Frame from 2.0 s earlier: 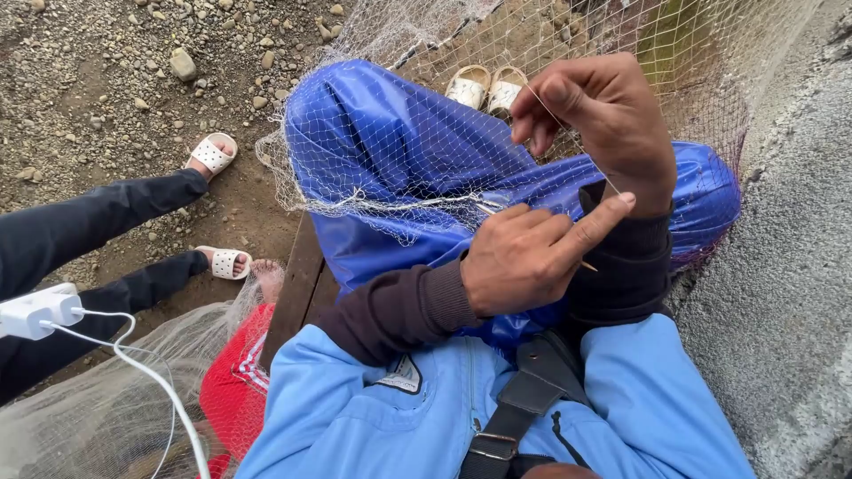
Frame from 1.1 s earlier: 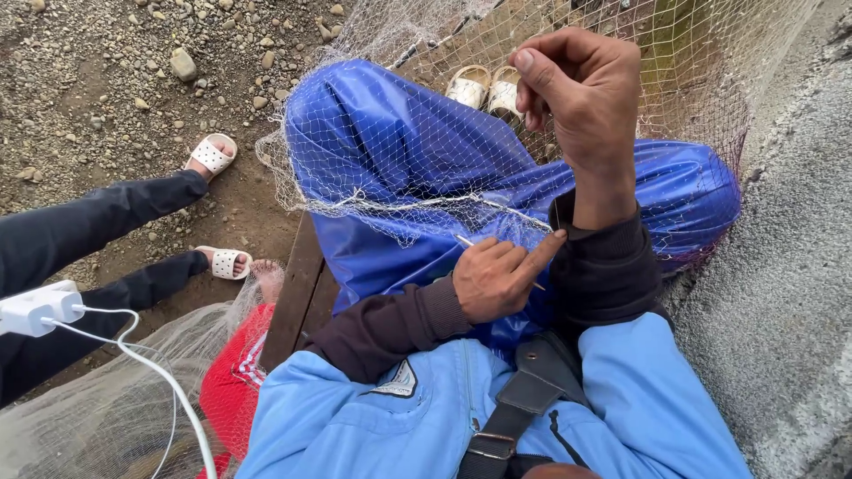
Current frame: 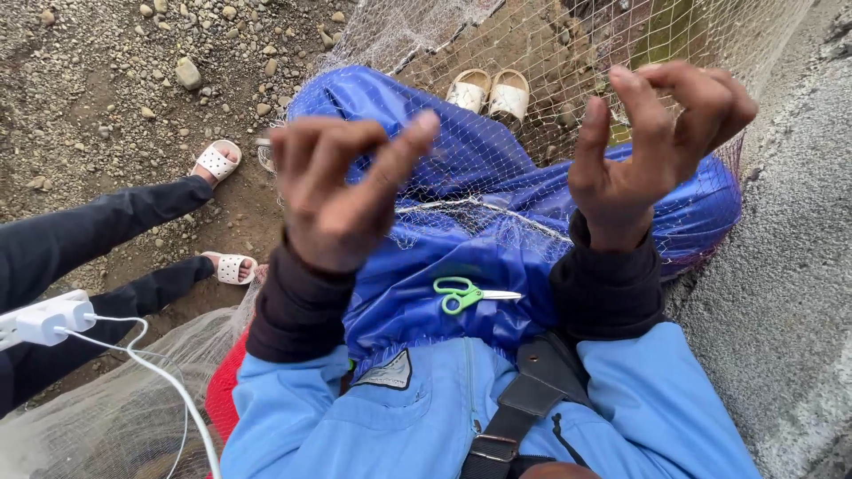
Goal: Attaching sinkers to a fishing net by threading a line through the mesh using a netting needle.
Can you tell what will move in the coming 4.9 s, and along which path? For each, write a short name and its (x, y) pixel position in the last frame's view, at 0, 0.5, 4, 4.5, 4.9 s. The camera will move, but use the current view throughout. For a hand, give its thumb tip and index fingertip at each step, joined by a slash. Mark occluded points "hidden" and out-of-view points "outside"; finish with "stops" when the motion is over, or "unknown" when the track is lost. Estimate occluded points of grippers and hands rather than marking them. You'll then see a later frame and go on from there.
wooden netting needle: (319, 146) (427, 36) hidden (362, 145) (478, 56)
left hand: (417, 137)/(424, 120) (459, 27)/(479, 31) unknown
right hand: (606, 99)/(613, 77) (563, 85)/(585, 63) (525, 45)/(524, 39) (535, 30)/(538, 39) (540, 55)/(537, 33)

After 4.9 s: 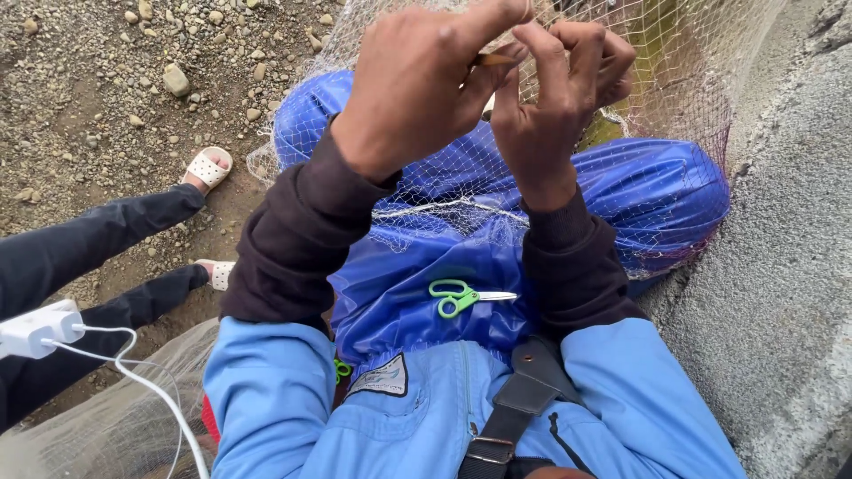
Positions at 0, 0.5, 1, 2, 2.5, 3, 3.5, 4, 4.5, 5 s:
wooden netting needle: (459, 59) (450, 42) (446, 34) (444, 12) outside (440, 9) (440, 16) (439, 22) (447, 29) (442, 21)
white mesh fishing net: (513, 113) (526, 114) (530, 113) stops
left hand: (506, 48)/(515, 19) (485, 12)/(506, 9) (498, 16)/(497, 28) unknown
right hand: (522, 55)/(518, 33) (516, 52)/(519, 41) (514, 58)/(523, 41) (521, 54)/(526, 54) (509, 44)/(510, 25) (510, 40)/(507, 25) (515, 35)/(511, 21) (512, 43)/(514, 17) (530, 54)/(534, 45) (530, 53)/(530, 52)

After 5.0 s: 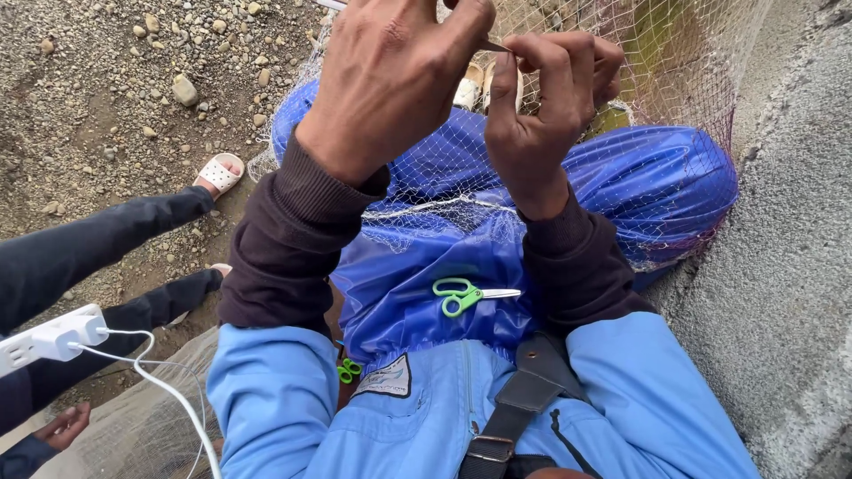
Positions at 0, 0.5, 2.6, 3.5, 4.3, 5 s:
wooden netting needle: (417, 25) (399, 19) hidden (462, 27) (435, 361) (347, 450)
white mesh fishing net: (519, 113) (514, 112) (505, 113) (497, 107) (492, 102) (496, 108)
left hand: (449, 16)/(460, 15) (454, 7)/(447, 1) unknown
right hand: (509, 51)/(509, 51) (507, 19)/(512, 23) (486, 78)/(485, 78) (491, 79)/(491, 98) (492, 77)/(497, 82) (491, 70)/(496, 75)

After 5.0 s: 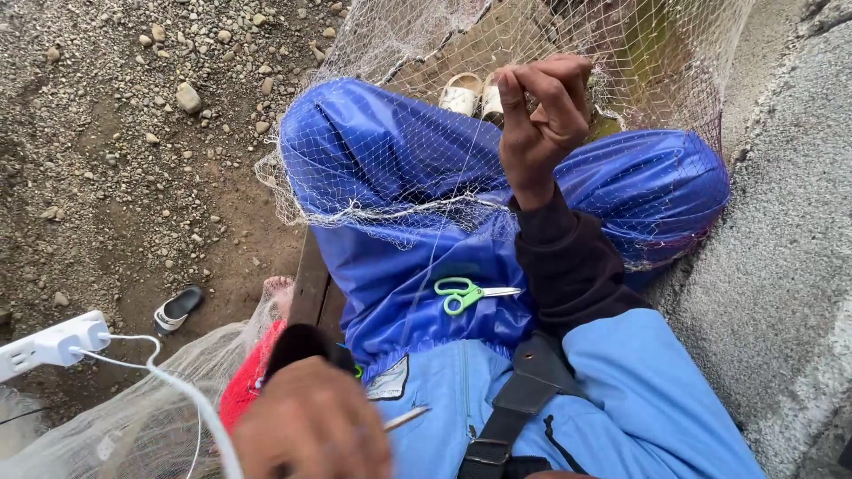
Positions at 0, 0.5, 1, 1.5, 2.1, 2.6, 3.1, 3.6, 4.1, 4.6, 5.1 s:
wooden netting needle: (366, 434) (403, 261) (438, 94) (449, 80) (489, 93) (542, 86) (509, 79) (475, 73) (439, 66) (437, 105) (222, 137)
left hand: outside/(311, 465) (435, 365)/(471, 389) (435, 91)/(439, 94) (490, 82)/(466, 71) (488, 83)/(494, 72) (554, 104)/(545, 99) unknown
right hand: (502, 74)/(506, 78) (515, 72)/(514, 76) (504, 103)/(509, 103) (508, 106)/(511, 108) (507, 110)/(513, 107) (546, 109)/(521, 135) (498, 98)/(502, 103) (498, 103)/(503, 103) (497, 111)/(503, 104) (496, 108)/(503, 104) (499, 115)/(504, 108)

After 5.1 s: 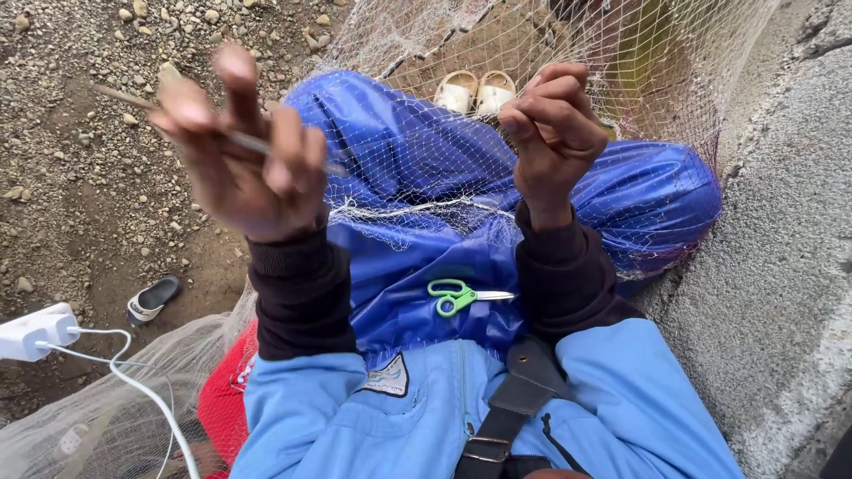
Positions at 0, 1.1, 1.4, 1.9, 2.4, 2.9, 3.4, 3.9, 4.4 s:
wooden netting needle: (220, 130) (294, 252) (297, 237) (281, 174) (283, 174) (293, 187) (349, 196) (358, 157) (342, 129)
left hand: (190, 128)/(236, 132) (329, 259)/(342, 253) (323, 245)/(339, 238) (314, 168)/(335, 140) (314, 162)/(330, 143) (333, 175)/(352, 152) (395, 182)/(404, 168) (397, 135)/(399, 112) (384, 131)/(388, 111)
right hand: (508, 119)/(513, 112) (496, 118)/(504, 115) (497, 107)/(504, 107) (505, 58)/(502, 49) (503, 49)/(505, 55) (509, 54)/(507, 36) (506, 38)/(518, 29) (519, 32)/(518, 30) (507, 33)/(514, 29)

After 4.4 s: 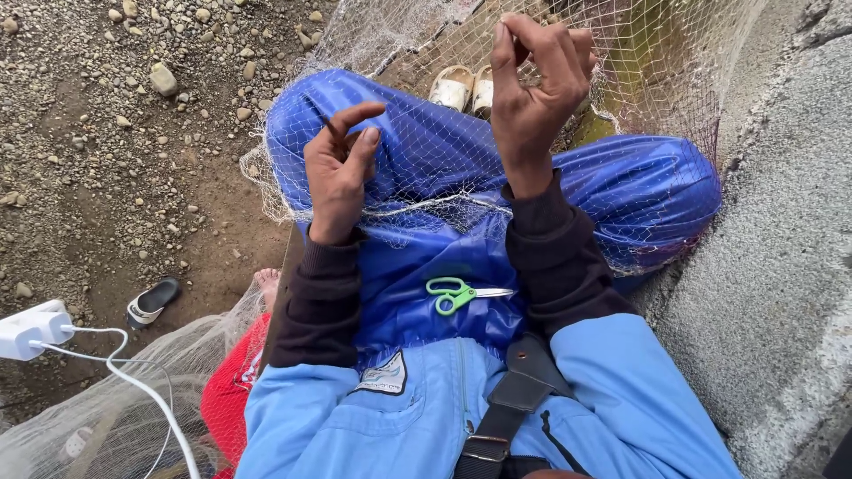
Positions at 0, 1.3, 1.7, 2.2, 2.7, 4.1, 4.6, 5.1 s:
wooden netting needle: (333, 132) (282, 198) (307, 219) (350, 250) (377, 161) (455, 39) (389, 55) (403, 99)
left hand: (375, 133)/(379, 112) (335, 179)/(345, 173) (356, 205)/(366, 195) (406, 245)/(417, 237) (404, 182)/(407, 120) (470, 35)/(474, 38) (401, 58)/(405, 40) (416, 102)/(423, 82)
right hand: (499, 30)/(506, 26) (508, 51)/(507, 38) (512, 52)/(510, 27) (489, 54)/(508, 29) (523, 52)/(509, 38) (524, 55)/(532, 39) (502, 69)/(502, 62) (490, 72)/(489, 64)

